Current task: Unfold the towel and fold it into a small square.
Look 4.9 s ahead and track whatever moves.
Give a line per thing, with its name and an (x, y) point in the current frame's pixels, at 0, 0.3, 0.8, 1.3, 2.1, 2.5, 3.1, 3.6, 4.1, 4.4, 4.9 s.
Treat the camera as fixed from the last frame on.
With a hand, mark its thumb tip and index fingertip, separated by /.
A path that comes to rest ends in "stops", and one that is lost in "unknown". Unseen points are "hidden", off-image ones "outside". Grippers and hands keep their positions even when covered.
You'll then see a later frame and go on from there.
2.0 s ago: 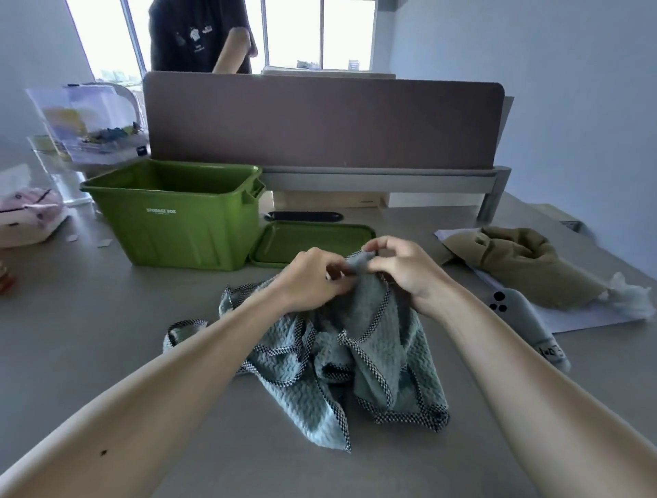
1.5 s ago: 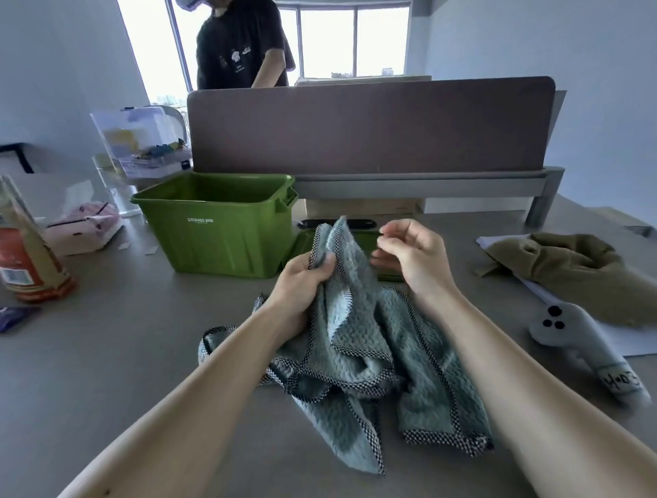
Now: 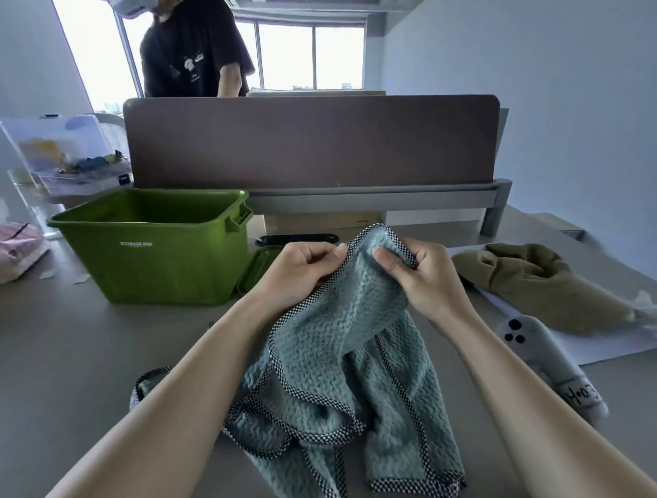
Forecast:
teal towel with checkered trim: (334, 334) (327, 337) (331, 340) (342, 337) (354, 275) (332, 277) (339, 280) (333, 292) (336, 310) (346, 312) (362, 322)
left hand: (344, 250)/(355, 264) (343, 245)/(353, 254) (354, 243)/(364, 247) (372, 298)/(366, 291) (269, 261)/(276, 258) (226, 257)/(224, 247) (267, 284)/(257, 229) (259, 267)/(265, 244) (318, 264)/(355, 231) (320, 234)/(331, 198) (332, 281)/(320, 246)
right hand: (373, 248)/(371, 262) (378, 267)/(370, 267) (366, 262)/(358, 267) (385, 245)/(388, 242) (434, 223)/(428, 231) (418, 242)/(417, 236) (419, 246)/(426, 225) (412, 276)/(406, 257) (333, 305)/(324, 285) (358, 278)/(347, 285) (375, 257)/(368, 264)

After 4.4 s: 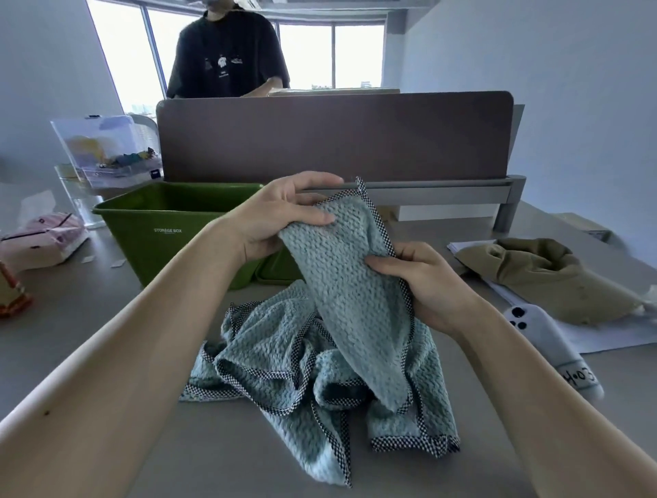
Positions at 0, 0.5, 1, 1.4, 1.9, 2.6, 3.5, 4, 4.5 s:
teal towel with checkered trim: (354, 293) (369, 302) (360, 292) (355, 285) (357, 230) (362, 234) (358, 233) (361, 261) (366, 277)
left hand: (332, 220)/(343, 188) (342, 263)/(332, 232) (330, 256)/(326, 224) (329, 260)/(319, 220) (323, 197)/(317, 182) (325, 207)/(327, 189) (337, 207)/(333, 193) (344, 239)/(347, 196) (350, 262)/(340, 219)
right hand: (366, 262)/(356, 267) (382, 243)/(376, 250) (384, 252)/(394, 220) (383, 247)/(386, 227) (382, 193)/(391, 171) (386, 184)/(380, 176) (373, 202)/(373, 185) (364, 212)/(369, 187) (354, 245)/(352, 212)

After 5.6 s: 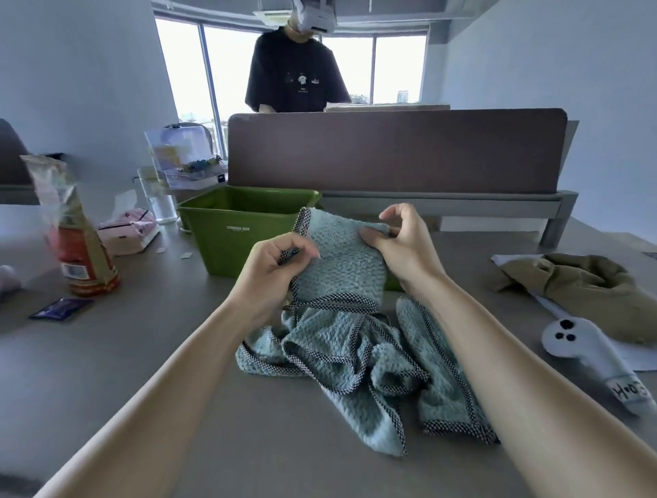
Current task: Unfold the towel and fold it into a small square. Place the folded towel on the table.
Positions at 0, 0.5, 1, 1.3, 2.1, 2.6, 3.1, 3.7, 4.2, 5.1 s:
teal towel with checkered trim: (339, 262) (222, 315) (175, 346) (171, 349) (182, 360) (186, 342) (180, 328) stops
teal towel with checkered trim: (323, 344) (323, 344) (323, 344) (323, 344) (323, 344) (323, 344) (323, 344) (338, 337) (339, 289) (380, 243)
left hand: (310, 257)/(320, 254) (203, 300)/(187, 288) (149, 330)/(138, 345) (152, 322)/(146, 320) (190, 341)/(200, 317) (181, 324)/(184, 302) (227, 283)/(226, 280) (344, 330)/(332, 326) (332, 221)/(333, 236) (322, 167)/(315, 194)
right hand: (358, 226)/(378, 216) (247, 289)/(253, 277) (202, 317)/(212, 304) (210, 321)/(215, 310) (184, 344)/(198, 316) (179, 363)/(212, 302) (255, 271)/(265, 279) (381, 320)/(367, 304) (357, 255)/(370, 263) (438, 174)/(441, 210)

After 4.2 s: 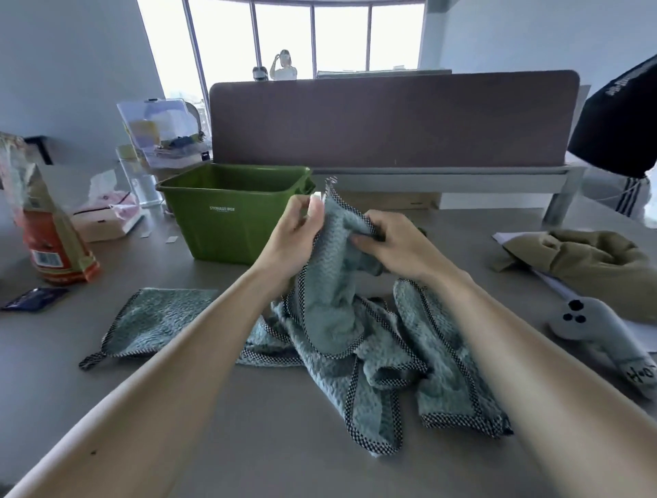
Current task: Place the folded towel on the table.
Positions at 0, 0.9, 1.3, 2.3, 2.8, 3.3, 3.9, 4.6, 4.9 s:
teal towel with checkered trim: (331, 272) (380, 208) (383, 195) (388, 202) (386, 183) (400, 186) (370, 185) (383, 182) (382, 175)
left hand: (322, 197)/(324, 214) (309, 136)/(303, 167) (356, 141)/(358, 168) (371, 157)/(374, 148) (382, 169)/(397, 156) (379, 172)/(373, 164) (364, 147)/(352, 130) (378, 141)/(364, 154) (388, 152)/(371, 157)
right hand: (350, 235)/(365, 244) (440, 142)/(442, 183) (407, 141)/(430, 177) (389, 147)/(377, 161) (393, 136)/(401, 181) (429, 120)/(423, 159) (396, 158)/(406, 140) (401, 149)/(412, 130) (390, 154)/(400, 135)

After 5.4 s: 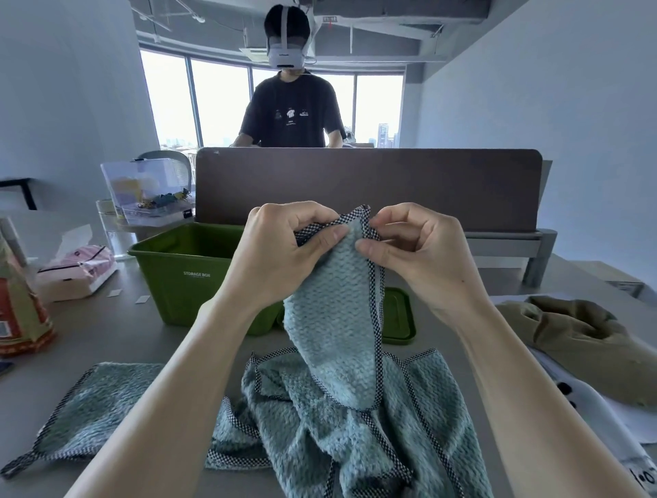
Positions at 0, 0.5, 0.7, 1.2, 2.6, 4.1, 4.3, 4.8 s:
teal towel with checkered trim: (336, 308) (336, 297) (339, 296) (346, 308) (368, 342) (370, 418) (366, 413) (378, 376)
left hand: (343, 224)/(342, 220) (328, 207)/(327, 201) (321, 204)/(323, 201) (323, 228)/(306, 247) (293, 296)/(286, 279) (397, 380)/(371, 338) (384, 364)/(352, 334) (365, 329)/(369, 348)
right hand: (356, 247)/(368, 229) (349, 277)/(350, 254) (348, 282)/(352, 281) (357, 279)/(371, 297) (442, 321)/(443, 297) (364, 366)/(384, 359) (369, 347)/(384, 343) (401, 312)/(410, 314)

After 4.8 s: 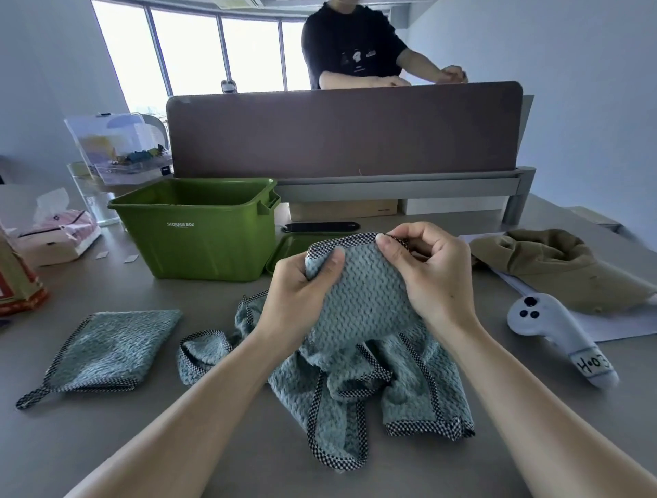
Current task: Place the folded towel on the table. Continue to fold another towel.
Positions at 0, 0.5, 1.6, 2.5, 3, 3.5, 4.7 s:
teal towel with checkered trim: (357, 293) (339, 281) (250, 276) (84, 339) (99, 356) (102, 349) (102, 349)
teal towel with checkered trim: (359, 372) (359, 372) (359, 372) (359, 372) (359, 372) hidden (333, 268)
left hand: (344, 252)/(350, 272) (308, 239)/(311, 235) (255, 310)/(254, 242) (97, 332)/(93, 301) (103, 340)/(123, 315) (158, 303)/(159, 285) (329, 194)/(334, 202)
right hand: (377, 236)/(386, 237) (362, 285)/(361, 274) (270, 258)/(281, 251) (125, 340)/(142, 326) (90, 374)/(141, 312) (155, 283)/(184, 264) (343, 201)/(337, 196)

